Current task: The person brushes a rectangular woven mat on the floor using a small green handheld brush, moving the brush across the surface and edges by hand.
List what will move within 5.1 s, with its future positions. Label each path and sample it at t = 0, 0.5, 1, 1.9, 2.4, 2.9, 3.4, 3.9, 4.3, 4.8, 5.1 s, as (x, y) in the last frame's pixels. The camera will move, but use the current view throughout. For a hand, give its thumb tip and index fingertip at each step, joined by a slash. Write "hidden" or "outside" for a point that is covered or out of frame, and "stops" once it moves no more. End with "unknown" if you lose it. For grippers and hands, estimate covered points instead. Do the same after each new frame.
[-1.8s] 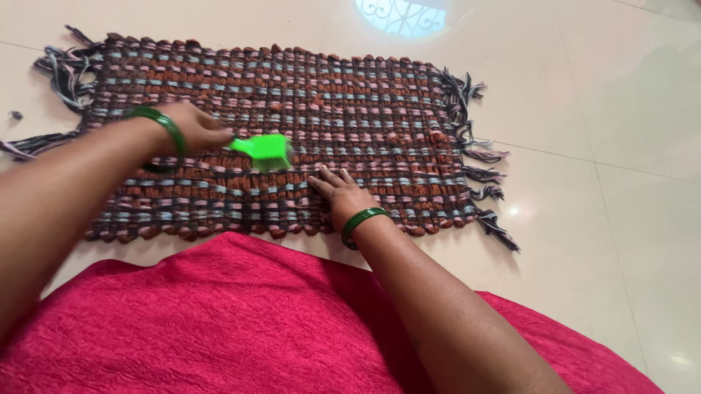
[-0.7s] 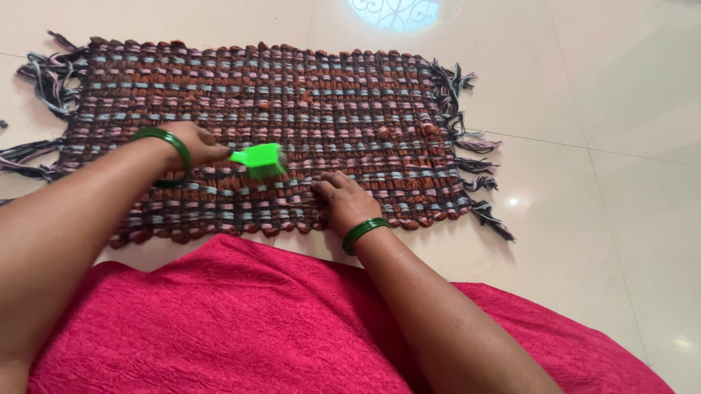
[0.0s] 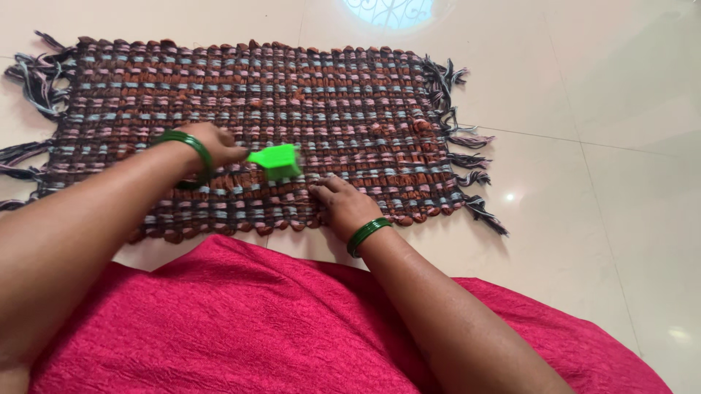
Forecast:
small green hand brush: (275, 159) (269, 138) (315, 162) (269, 155) (328, 157) (299, 135) (321, 157) (315, 134) (322, 155) (358, 146) (327, 157)
woven mat with fringes: (254, 138) (254, 138) (254, 138) (254, 138) (254, 138) (254, 138) (254, 138) (254, 138) (254, 138) (254, 138) (239, 134)
left hand: (249, 155)/(234, 149) (240, 135)/(222, 134) (290, 158)/(275, 157) (245, 148)/(228, 142) (306, 153)/(292, 147) (269, 137)/(251, 144) (294, 156)/(278, 146) (289, 132)/(272, 131) (295, 151)/(278, 146) (331, 144)/(316, 150) (300, 153)/(285, 145)
right hand: (324, 213)/(314, 191) (341, 228)/(321, 199) (349, 222)/(328, 198) (352, 231)/(337, 198) (352, 234)/(336, 200) (363, 204)/(360, 180) (346, 218)/(336, 193) (370, 214)/(358, 190) (374, 224)/(362, 190) (377, 210)/(380, 187) (381, 213)/(372, 188)

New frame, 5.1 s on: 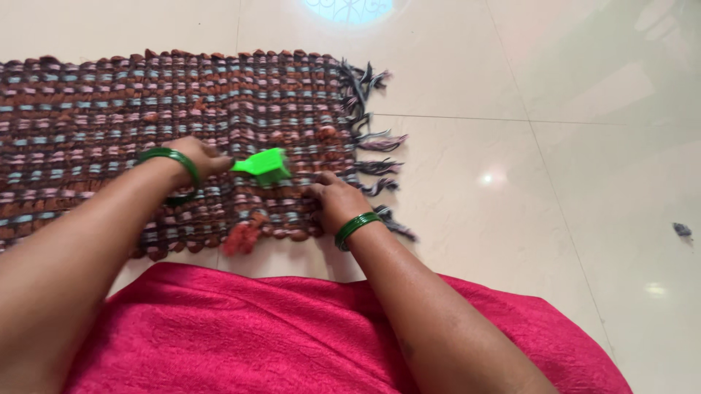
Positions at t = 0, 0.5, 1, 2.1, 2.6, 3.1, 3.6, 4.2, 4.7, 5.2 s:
small green hand brush: (264, 164) (289, 163) (264, 146) (266, 146) (329, 154) (335, 144) (300, 145) (334, 142) (345, 139) (280, 145)
woven mat with fringes: (148, 151) (141, 150) (151, 149) (168, 150) stops
left hand: (232, 164)/(218, 157) (258, 159)/(246, 161) (230, 148)/(218, 148) (235, 145)/(222, 149) (303, 150)/(285, 157) (307, 141)/(296, 139) (277, 143)/(260, 143) (310, 138)/(298, 135) (318, 133)/(302, 135) (254, 137)/(237, 137)
right hand: (318, 216)/(306, 191) (316, 217)/(310, 190) (325, 220)/(331, 174) (354, 192)/(347, 166) (356, 192)/(347, 175) (348, 193)/(345, 164) (348, 213)/(355, 161) (347, 210)/(354, 158) (350, 211)/(355, 161) (352, 209)/(359, 156)

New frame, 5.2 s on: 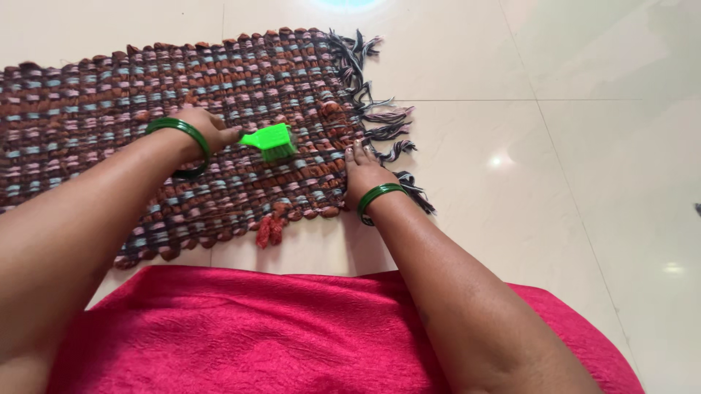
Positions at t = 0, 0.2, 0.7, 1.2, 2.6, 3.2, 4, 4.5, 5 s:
small green hand brush: (269, 140) (285, 129) (275, 147) (292, 135) (227, 152) (254, 154) (236, 159) (209, 144) (182, 170)
woven mat with fringes: (157, 146) (157, 146) (155, 147) (180, 151) (212, 146) (203, 145) stops
left hand: (242, 134)/(226, 135) (252, 129)/(239, 135) (242, 149)/(229, 152) (258, 139)/(248, 144) (198, 142)/(185, 143) (224, 153)/(213, 153) (202, 160)/(193, 169) (169, 145)/(159, 151) (142, 169)/(132, 176)
right hand: (346, 201)/(350, 147) (345, 194)/(341, 143) (340, 185)/(340, 145) (337, 182)/(324, 141) (325, 188)/(322, 154) (295, 200)/(296, 156) (290, 221)/(294, 158) (269, 215)/(257, 167) (263, 231)/(253, 183)

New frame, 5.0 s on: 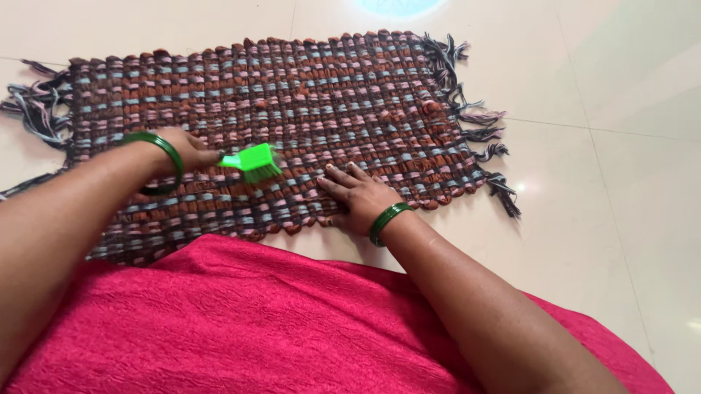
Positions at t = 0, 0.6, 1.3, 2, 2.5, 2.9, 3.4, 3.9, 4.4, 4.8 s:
small green hand brush: (252, 160) (270, 135) (223, 158) (203, 162) (233, 151) (183, 166) (216, 172) (184, 143) (144, 173) (166, 149)
left hand: (220, 156)/(207, 162) (234, 138)/(222, 142) (187, 155)/(175, 154) (170, 155)/(155, 159) (196, 148)/(185, 152) (150, 163)/(136, 157) (185, 162)/(177, 161) (140, 146)/(128, 145) (98, 174)/(87, 172) (121, 155)/(114, 152)
right hand: (326, 225)/(320, 178) (301, 213)/(291, 178) (302, 212)/(298, 177) (306, 220)/(298, 180) (269, 219)/(259, 180) (274, 217)/(265, 179) (273, 217)/(263, 181) (274, 216)/(263, 183) (272, 222)/(262, 182) (230, 228)/(206, 189)

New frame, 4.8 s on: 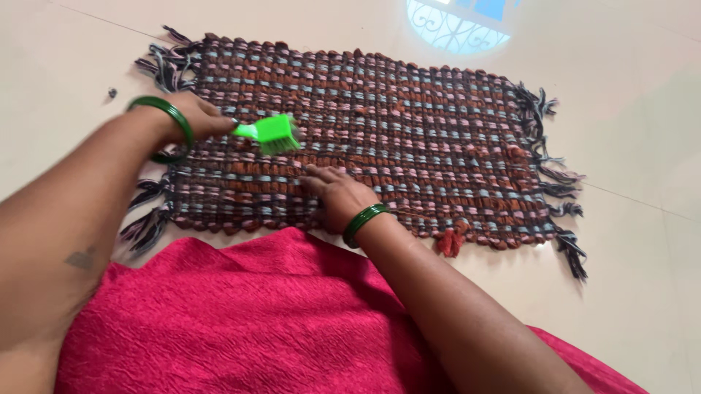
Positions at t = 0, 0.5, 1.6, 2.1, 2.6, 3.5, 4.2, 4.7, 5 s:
small green hand brush: (269, 131) (191, 150) (202, 139) (147, 153) (230, 147) (221, 137) (182, 91) (280, 137) (188, 123)
left hand: (236, 129)/(224, 125) (155, 147)/(140, 152) (158, 141)/(145, 147) (108, 155)/(96, 162) (192, 145)/(178, 152) (177, 130)/(166, 132) (134, 92)/(121, 91) (249, 130)/(239, 131) (158, 120)/(137, 114)
right hand: (313, 216)/(300, 175) (306, 220)/(290, 175) (236, 197)/(240, 146) (231, 199)/(244, 150) (233, 204)/(249, 154) (240, 213)/(247, 151) (260, 200)/(256, 145) (305, 203)/(311, 144) (307, 202)/(315, 146)

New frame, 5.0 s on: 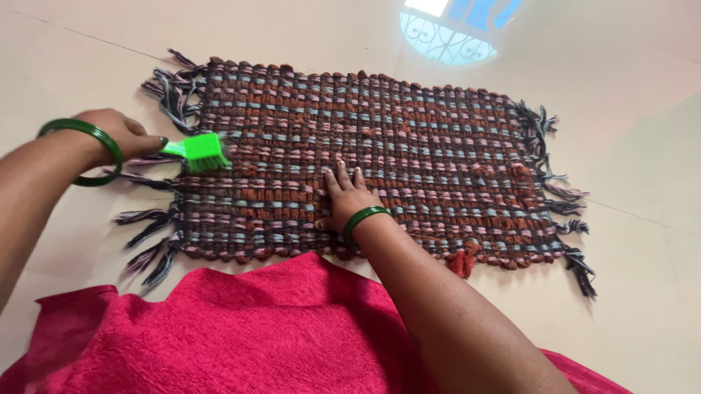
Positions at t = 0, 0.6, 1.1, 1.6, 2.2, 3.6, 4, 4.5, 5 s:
small green hand brush: (199, 149) (270, 161) (272, 139) (184, 165) (253, 157) (261, 123) (255, 157) (269, 129) (198, 149)
left hand: (170, 147)/(149, 141) (238, 159)/(223, 158) (235, 138)/(226, 145) (145, 161)/(132, 166) (226, 152)/(207, 154) (225, 122)/(210, 129) (226, 154)/(207, 150) (238, 125)/(219, 128) (167, 146)/(141, 141)

